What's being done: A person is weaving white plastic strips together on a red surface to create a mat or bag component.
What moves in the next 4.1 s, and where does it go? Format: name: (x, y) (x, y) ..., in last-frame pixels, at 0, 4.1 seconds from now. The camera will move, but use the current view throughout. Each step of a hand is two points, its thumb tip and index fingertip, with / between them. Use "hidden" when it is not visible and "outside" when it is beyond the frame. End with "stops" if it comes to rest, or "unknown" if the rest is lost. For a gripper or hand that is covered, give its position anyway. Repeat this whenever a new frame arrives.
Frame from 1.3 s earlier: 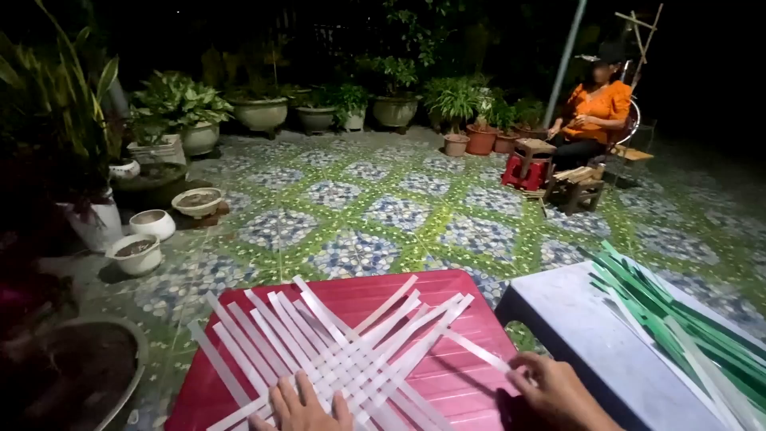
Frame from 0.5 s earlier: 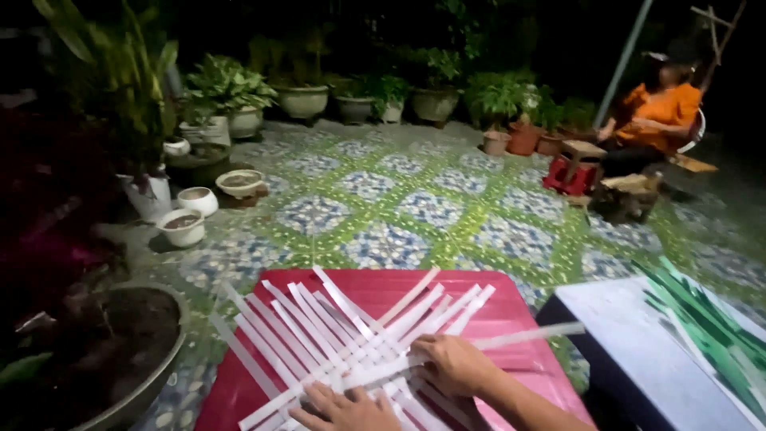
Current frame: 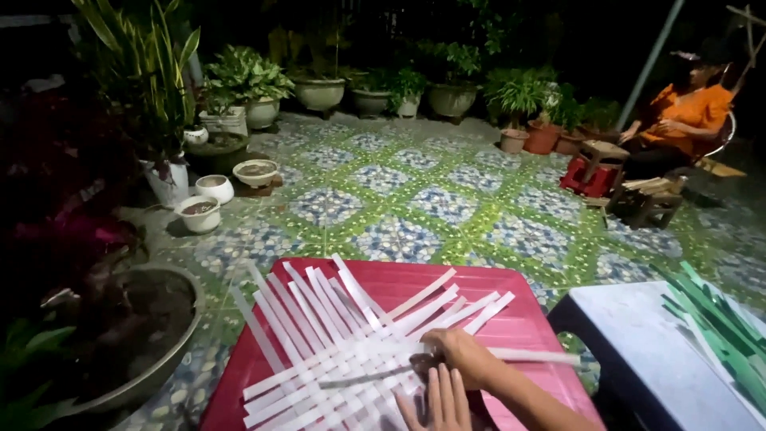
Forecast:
single white plastic strip: (452, 357) (435, 353)
left hand: (454, 394)/(455, 375) outside/(468, 399)
right hand: (414, 364)/(435, 362) (421, 382)/(414, 375)

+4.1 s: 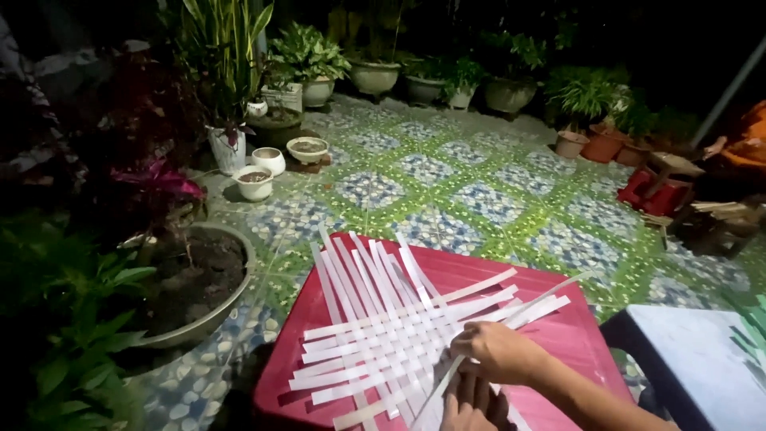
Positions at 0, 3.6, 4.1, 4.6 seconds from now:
single white plastic strip: (479, 339) (409, 366) (488, 355) (471, 367)
right hand: (461, 363)/(455, 356) (374, 403)/(371, 401) (484, 364)/(462, 360) (458, 369)/(454, 362)

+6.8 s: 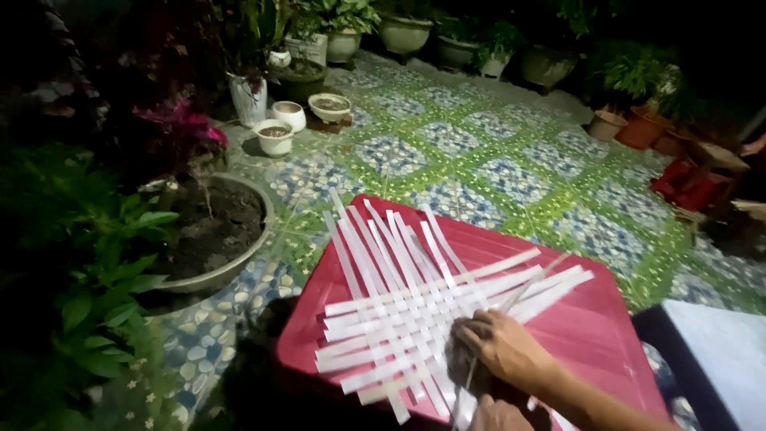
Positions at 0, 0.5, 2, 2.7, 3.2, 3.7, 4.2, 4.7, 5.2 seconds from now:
woven white plastic strip mat: (425, 323) (422, 316) (442, 328) (433, 324) (433, 322) (435, 325) (435, 320) stops
single white plastic strip: (487, 332) (485, 339) (610, 350) (619, 360) hidden hidden hidden hidden hidden
left hand: (522, 406)/(516, 421) (538, 394)/(535, 408) (450, 358)/(446, 323) (412, 315)/(400, 282) (403, 306)/(399, 284) (404, 310)/(403, 288) (403, 307)/(400, 287) (408, 303)/(400, 285) (408, 300)/(406, 299)
right hand: (460, 347)/(453, 329) (468, 338)/(455, 320) (591, 379)/(590, 372) (614, 393)/(618, 381) unknown

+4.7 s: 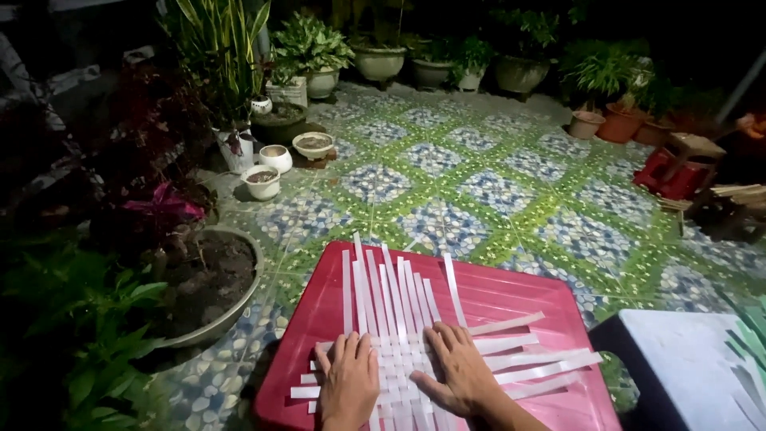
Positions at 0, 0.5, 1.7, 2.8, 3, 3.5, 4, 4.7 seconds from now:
left hand: (375, 355)/(369, 337) (373, 352)/(374, 350) (431, 357)/(401, 320) (444, 384)/(415, 333) stops
right hand: (412, 376)/(425, 333) (415, 365)/(426, 346) (427, 344)/(426, 345) (426, 348)/(427, 339) (427, 349)/(428, 336) (427, 348)/(426, 333) (430, 346)/(428, 335) (433, 346)/(428, 336)

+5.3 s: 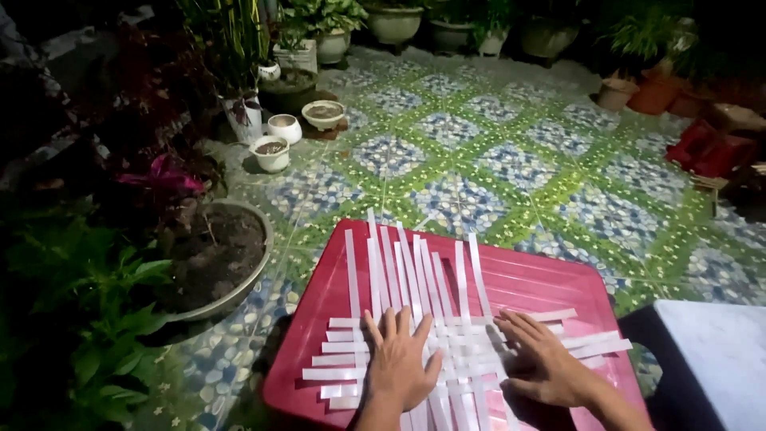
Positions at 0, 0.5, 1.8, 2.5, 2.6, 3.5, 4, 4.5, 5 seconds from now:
left hand: (441, 351)/(430, 320) (441, 349)/(430, 318) (438, 349)/(428, 318) (437, 348)/(425, 321) (436, 348)/(424, 320) (431, 346)/(430, 314) (440, 353)/(453, 324) stops
right hand: (502, 385)/(494, 321) (499, 394)/(484, 318) (483, 401)/(462, 317) (478, 398)/(453, 316) (476, 398)/(452, 316) (466, 394)/(439, 313) (465, 396)/(444, 304) (481, 394)/(492, 356) (476, 362)/(483, 336)

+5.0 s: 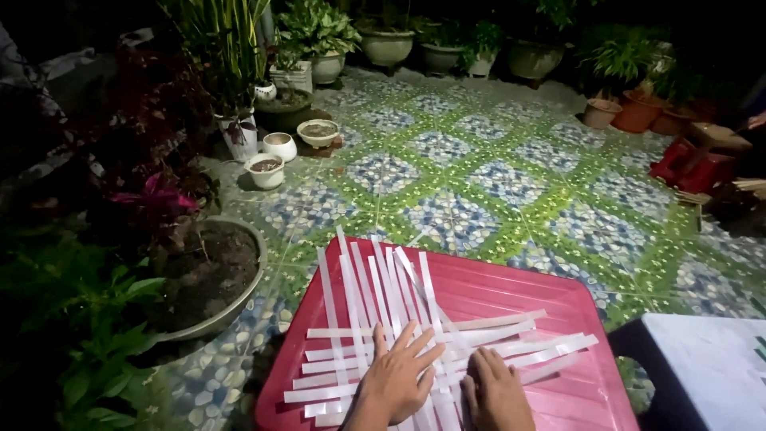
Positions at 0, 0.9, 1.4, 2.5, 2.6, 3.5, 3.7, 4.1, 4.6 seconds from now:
left hand: (434, 371)/(445, 347) (432, 370)/(442, 347) (431, 368)/(442, 345) (409, 353)/(417, 318) (409, 376)/(417, 338) (446, 361)/(438, 327) stops
right hand: (468, 380)/(475, 353) (452, 381)/(460, 351) (451, 390)/(454, 355) (524, 410)/(539, 374) (551, 425)/(564, 391) (468, 352)/(470, 366) (469, 354)/(476, 371) (467, 356)/(478, 372) (465, 356)/(464, 370)

